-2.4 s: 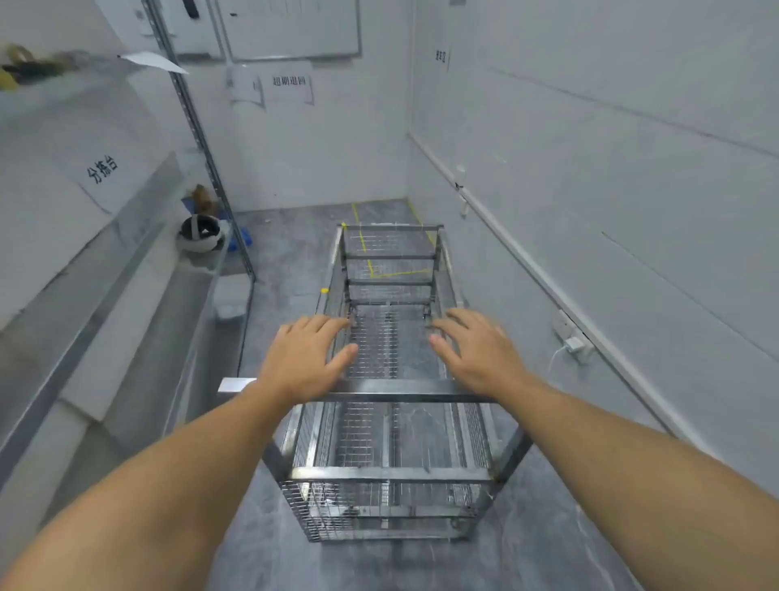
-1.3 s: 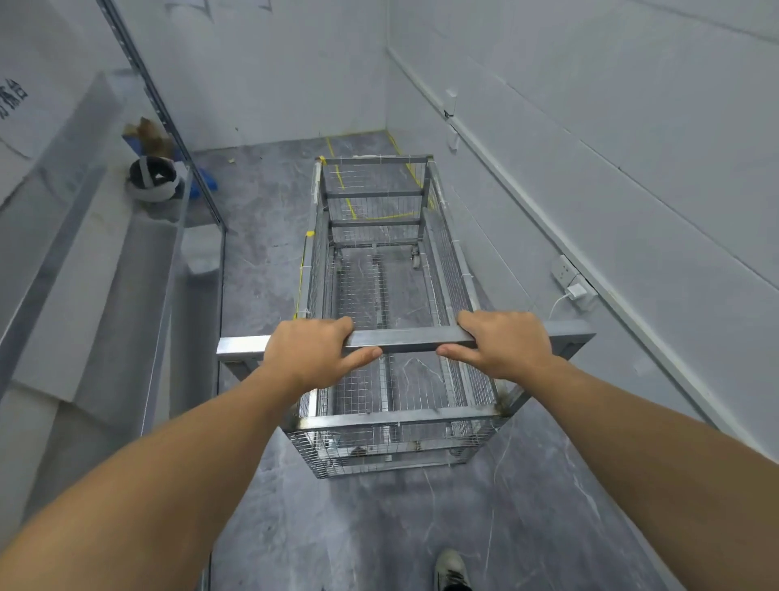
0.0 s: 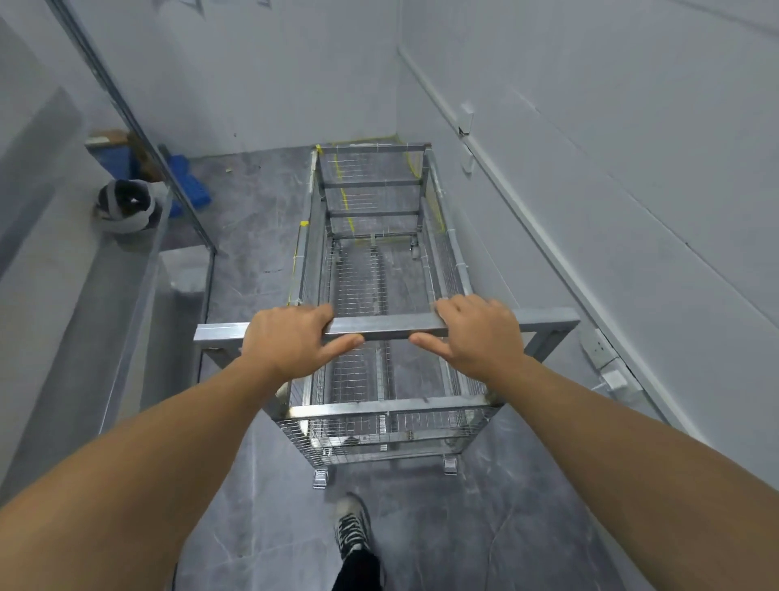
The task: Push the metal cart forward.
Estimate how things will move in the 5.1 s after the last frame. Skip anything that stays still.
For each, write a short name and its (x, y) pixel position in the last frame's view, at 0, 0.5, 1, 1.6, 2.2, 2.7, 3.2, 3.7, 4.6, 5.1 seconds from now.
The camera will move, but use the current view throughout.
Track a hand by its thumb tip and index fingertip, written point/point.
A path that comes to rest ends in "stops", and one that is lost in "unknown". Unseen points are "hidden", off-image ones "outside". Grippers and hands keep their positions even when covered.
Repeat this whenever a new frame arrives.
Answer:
metal wire cage cart: (377, 305) (356, 225) (368, 168) (370, 117) (358, 83) (366, 59) (359, 42) (347, 31) stops
left hand: (361, 337)/(315, 332) (356, 248)/(325, 249) (358, 189)/(332, 192) (361, 131)/(339, 137) (356, 92)/(338, 99) (353, 69)/(337, 75) (347, 49)/(332, 55) (339, 43)/(324, 46) (348, 42)/(334, 44) (343, 39)/(328, 42)
right hand: (413, 335)/(445, 318) (397, 249)/(431, 245) (392, 189)/(423, 191) (388, 131)/(412, 136) (381, 95)/(402, 99) (375, 71)/(394, 76) (366, 52)/(384, 56) (358, 42)/(376, 46) (367, 41)/(384, 45) (361, 40)/(378, 46)

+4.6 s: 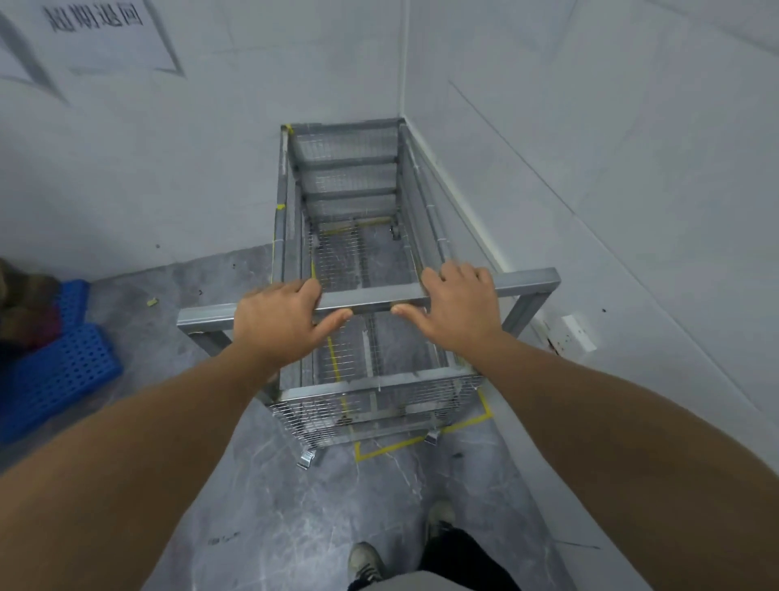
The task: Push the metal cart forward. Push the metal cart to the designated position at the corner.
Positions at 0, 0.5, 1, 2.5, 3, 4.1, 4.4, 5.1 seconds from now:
metal wire cage cart: (363, 286) (359, 288) (354, 286) (352, 288) (342, 286) (342, 288) (340, 287) (350, 286)
left hand: (348, 308)/(309, 308) (335, 311)/(293, 311) (335, 308)/(295, 311) (331, 312)/(294, 309) (325, 315)/(283, 311) stops
right hand: (398, 301)/(436, 289) (381, 306)/(422, 293) (384, 305)/(427, 297) (381, 305)/(414, 293) (379, 308)/(423, 301) (379, 307)/(418, 297) stops

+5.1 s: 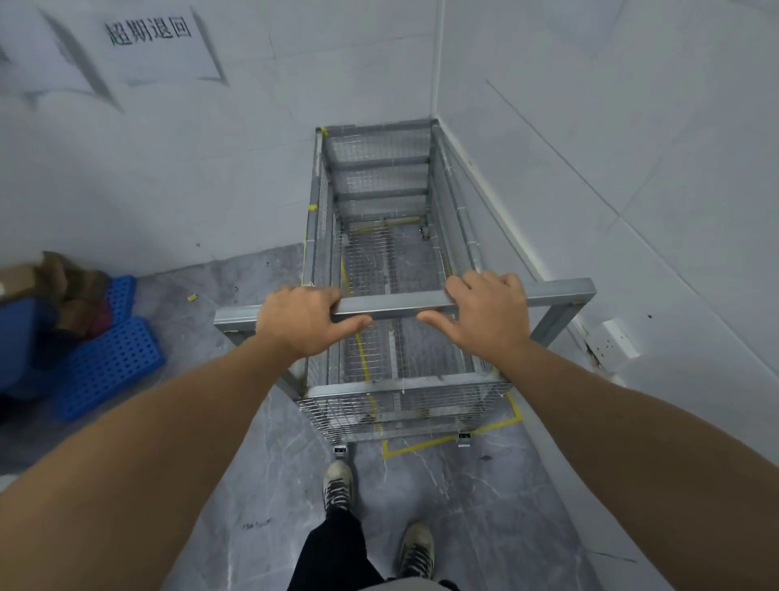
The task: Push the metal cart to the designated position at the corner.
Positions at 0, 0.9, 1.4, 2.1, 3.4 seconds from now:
metal wire cage cart: (391, 289) (355, 301) (349, 298) (406, 289) (508, 261)
left hand: (369, 317)/(326, 317) (300, 324)/(291, 305) (308, 318)/(287, 308) (363, 313)/(333, 305) (478, 274)/(435, 284)
right hand: (421, 309)/(457, 298) (386, 312)/(414, 297) (386, 306)/(415, 300) (440, 295)/(461, 292) (548, 257)/(557, 254)

